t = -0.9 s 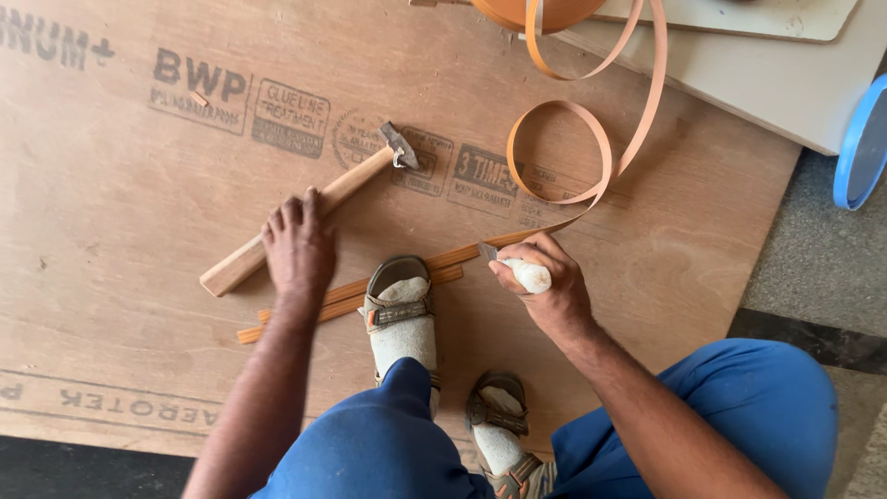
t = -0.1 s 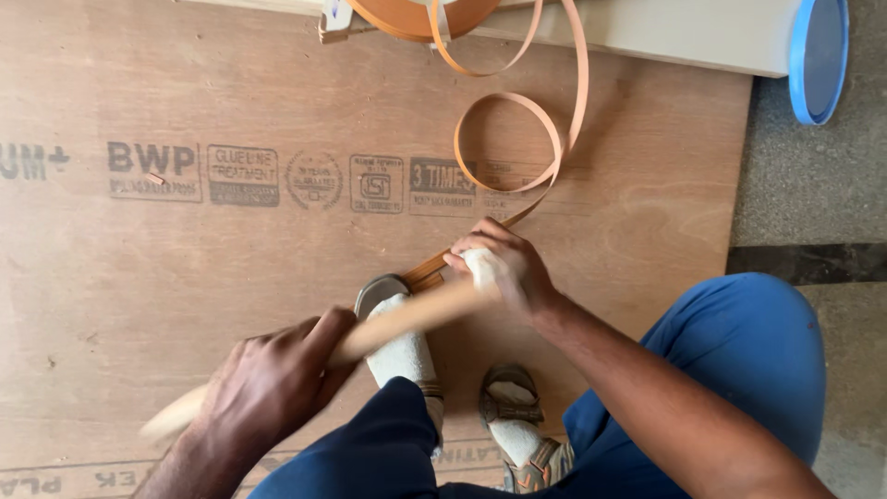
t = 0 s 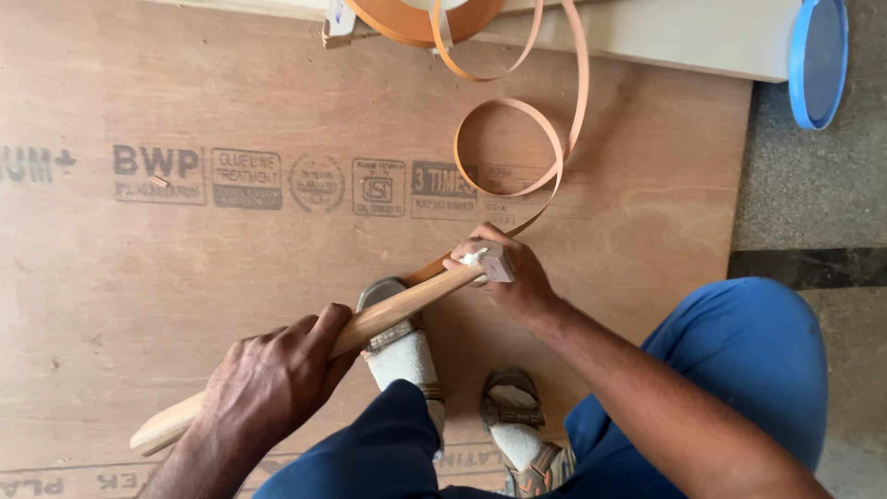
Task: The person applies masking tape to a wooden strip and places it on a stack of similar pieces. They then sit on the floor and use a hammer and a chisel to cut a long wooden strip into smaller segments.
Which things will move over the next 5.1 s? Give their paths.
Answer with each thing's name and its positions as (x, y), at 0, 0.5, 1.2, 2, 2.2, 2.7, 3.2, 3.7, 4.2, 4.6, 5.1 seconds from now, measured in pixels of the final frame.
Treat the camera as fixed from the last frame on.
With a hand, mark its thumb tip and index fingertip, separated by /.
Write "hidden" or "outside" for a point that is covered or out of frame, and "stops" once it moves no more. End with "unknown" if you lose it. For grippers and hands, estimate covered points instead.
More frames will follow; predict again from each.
wooden-handled hammer: (335, 342) (320, 248) stops
white-handled chisel: (484, 265) (526, 264) (483, 322) (483, 322) (483, 322) (483, 322) (483, 322) (483, 322) (483, 322) (483, 322) hidden
bunch of short curved orange strips: (421, 273) (421, 273) (348, 325) (322, 333) (324, 282) (311, 265) (312, 265) (237, 310) (260, 320) (190, 276) (144, 235)
long curled orange edge banding strip: (509, 101) (509, 101) (499, 90) (506, 67) (487, 46) (438, 90) (443, 90) (517, 97) (393, 40) stops
left hand: (356, 348)/(343, 323) (333, 254)/(311, 238) (444, 272)/(437, 254) (434, 237)/(434, 199) (431, 243)/(438, 228) (439, 259)/(429, 271) (427, 241)/(425, 249) (368, 262)/(367, 253) (393, 273)/(375, 271) (126, 243)/(91, 235) outside
right hand: (452, 268)/(456, 258) (526, 266)/(526, 261) (483, 260)/(481, 227) (451, 221)/(443, 203) (460, 232)/(454, 223) (458, 253)/(460, 255) (449, 231)/(449, 239) (494, 225)/(491, 223) (399, 254)/(396, 248) (313, 202)/(317, 199) (294, 205)/(281, 193)

